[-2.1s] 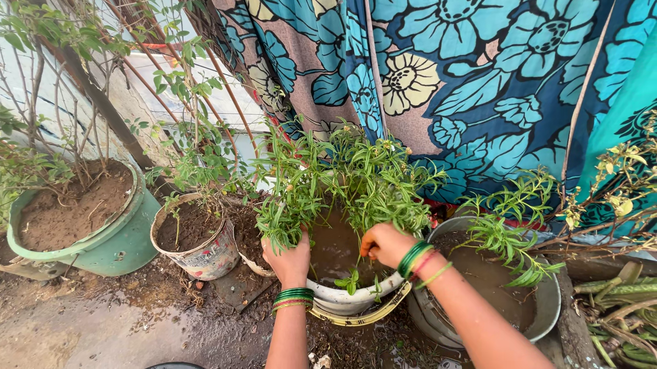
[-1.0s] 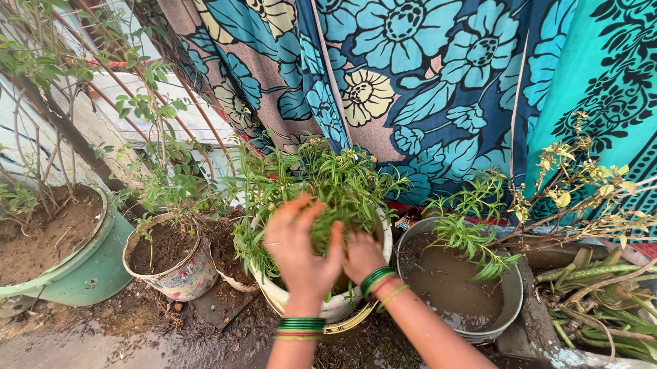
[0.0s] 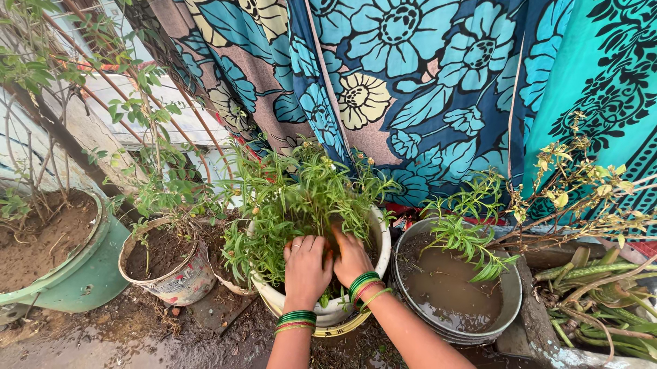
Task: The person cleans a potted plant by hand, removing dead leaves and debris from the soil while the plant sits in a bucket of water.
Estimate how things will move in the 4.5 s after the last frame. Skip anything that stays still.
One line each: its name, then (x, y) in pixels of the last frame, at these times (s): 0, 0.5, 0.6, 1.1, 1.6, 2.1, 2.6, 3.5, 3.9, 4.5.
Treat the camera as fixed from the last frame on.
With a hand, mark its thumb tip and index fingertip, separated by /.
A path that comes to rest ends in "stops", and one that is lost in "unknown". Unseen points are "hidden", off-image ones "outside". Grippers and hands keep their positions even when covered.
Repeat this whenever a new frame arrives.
bushy narrow-leaved green plant with small flowers: (293, 205) (285, 208) (283, 208) (275, 209) (263, 212) (250, 216) stops
left hand: (329, 254)/(323, 246) (323, 259)/(308, 241) (322, 260)/(308, 241) (307, 258)/(292, 237) (297, 256)/(288, 222) (297, 252)/(272, 224) stops
right hand: (340, 255)/(337, 223) (344, 249)/(340, 226) (343, 246)/(344, 221) (312, 237)/(314, 207) (303, 238)/(290, 221) (329, 209)/(329, 201) (323, 231)/(311, 212) (318, 238)/(295, 215) (321, 234)/(310, 226) (316, 221)/(319, 219)

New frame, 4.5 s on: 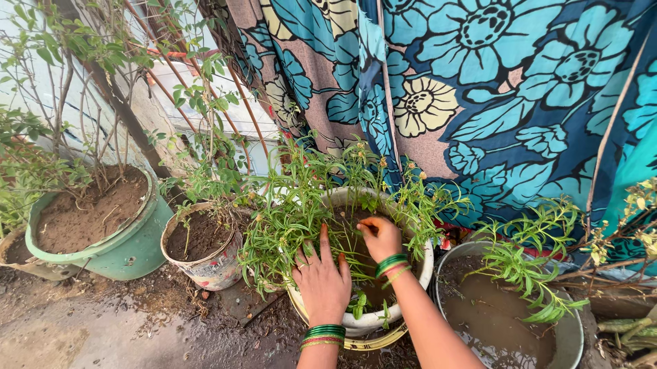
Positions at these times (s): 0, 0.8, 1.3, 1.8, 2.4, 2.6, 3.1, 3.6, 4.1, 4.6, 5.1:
bushy narrow-leaved green plant with small flowers: (294, 215) (297, 211) (295, 211) (298, 213) (336, 219) (336, 219) (341, 208) (347, 207) (339, 203) stops
left hand: (340, 255)/(319, 224) (340, 255)/(321, 222) (340, 256)/(320, 223) (344, 256)/(324, 224) (242, 239)/(234, 225) (265, 278)/(246, 261) (355, 270)/(312, 241) (350, 283)/(327, 244) (290, 256)/(262, 234) (264, 246)/(267, 235) (258, 251)/(266, 240)
right hand: (359, 227)/(362, 224) (374, 243)/(368, 240) (373, 242)/(372, 237) (409, 278)/(404, 270) (375, 278)/(389, 274) (376, 272)/(394, 285) (375, 266)/(388, 278) (363, 266)/(364, 278) (302, 280)/(295, 260) (307, 257)/(300, 246) (305, 270)/(297, 261)

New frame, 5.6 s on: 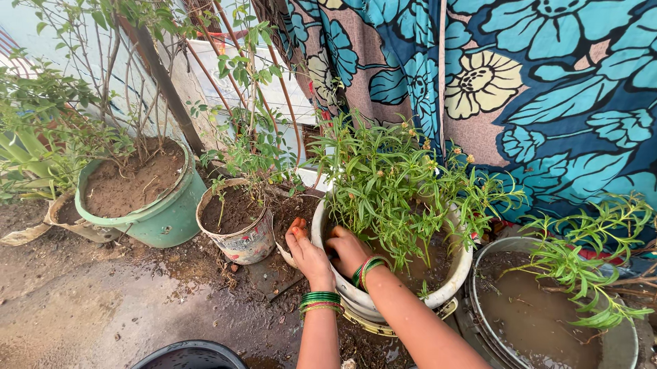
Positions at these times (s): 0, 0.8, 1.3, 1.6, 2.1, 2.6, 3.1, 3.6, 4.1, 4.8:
bushy narrow-leaved green plant with small flowers: (389, 180) (389, 180) (389, 180) (389, 180) (389, 180) (389, 180) (389, 180) (402, 191) (397, 179) (399, 179)
left hand: (294, 230)/(300, 221) (295, 229)/(302, 220) (292, 230)/(301, 221) (294, 230)/(302, 221) (293, 230)/(301, 221) (294, 230)/(302, 220) (296, 228)/(304, 219) (350, 227)/(334, 211) (391, 263)/(359, 216) (402, 236)/(359, 214)
right hand: (336, 260)/(331, 251) (331, 246)/(330, 241) (337, 245)/(333, 239) (337, 256)/(331, 250) (338, 234)/(337, 228) (339, 243)/(335, 240) (421, 286)/(419, 280) (466, 273)/(475, 266) (409, 255)/(411, 234) (407, 255)/(422, 220)

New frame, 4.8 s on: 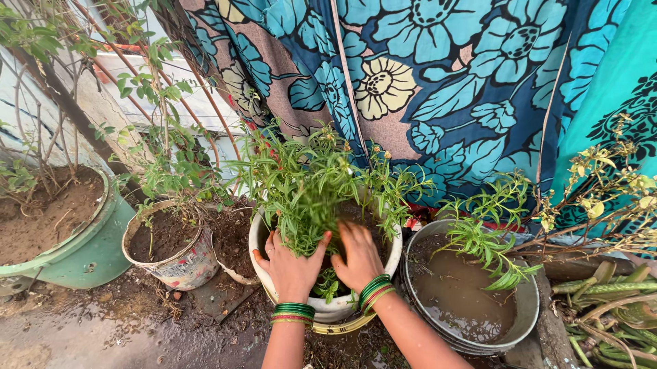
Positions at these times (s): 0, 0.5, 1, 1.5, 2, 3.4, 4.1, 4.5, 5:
bushy narrow-leaved green plant with small flowers: (310, 186) (305, 186) (305, 186) (304, 188) (304, 188) (319, 199) stops
left hand: (327, 237)/(286, 222) (318, 244)/(279, 227) (318, 246)/(281, 228) (316, 247)/(279, 230) (318, 248)/(280, 230) (252, 222)/(229, 213) (433, 290)/(436, 275) (443, 286)/(446, 259) (445, 295)/(438, 271)
right hand: (337, 254)/(347, 219) (350, 248)/(340, 229) (370, 238)/(359, 223) (368, 250)/(344, 235) (360, 237)/(355, 235) (354, 256)/(356, 253) (455, 296)/(462, 287) (447, 283)/(455, 270) (448, 285)/(443, 270)

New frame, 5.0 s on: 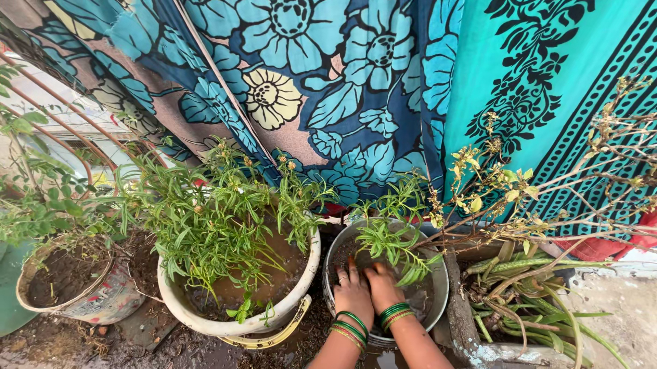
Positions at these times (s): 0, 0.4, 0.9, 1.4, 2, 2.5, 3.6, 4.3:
left hand: (364, 296)/(359, 273) (362, 295)/(355, 286) (333, 266)/(338, 247) (325, 258)/(322, 238) stops
right hand: (370, 284)/(365, 270) (363, 285)/(360, 274) (345, 278)/(342, 272) (340, 295)/(334, 278) (353, 289)/(351, 269) (345, 275)/(346, 267) (349, 314)/(345, 309) (358, 281)/(353, 274)

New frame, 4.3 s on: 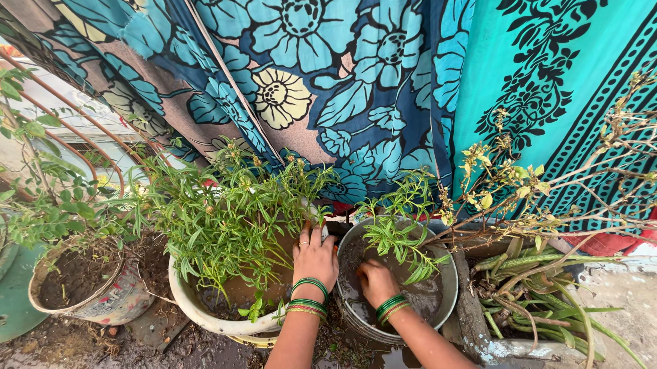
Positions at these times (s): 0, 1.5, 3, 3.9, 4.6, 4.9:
right hand: (366, 279)/(361, 273) (391, 319)/(387, 312) (359, 269)/(364, 267) (350, 289)/(349, 285) (379, 324)/(373, 311) (362, 297)/(357, 293)

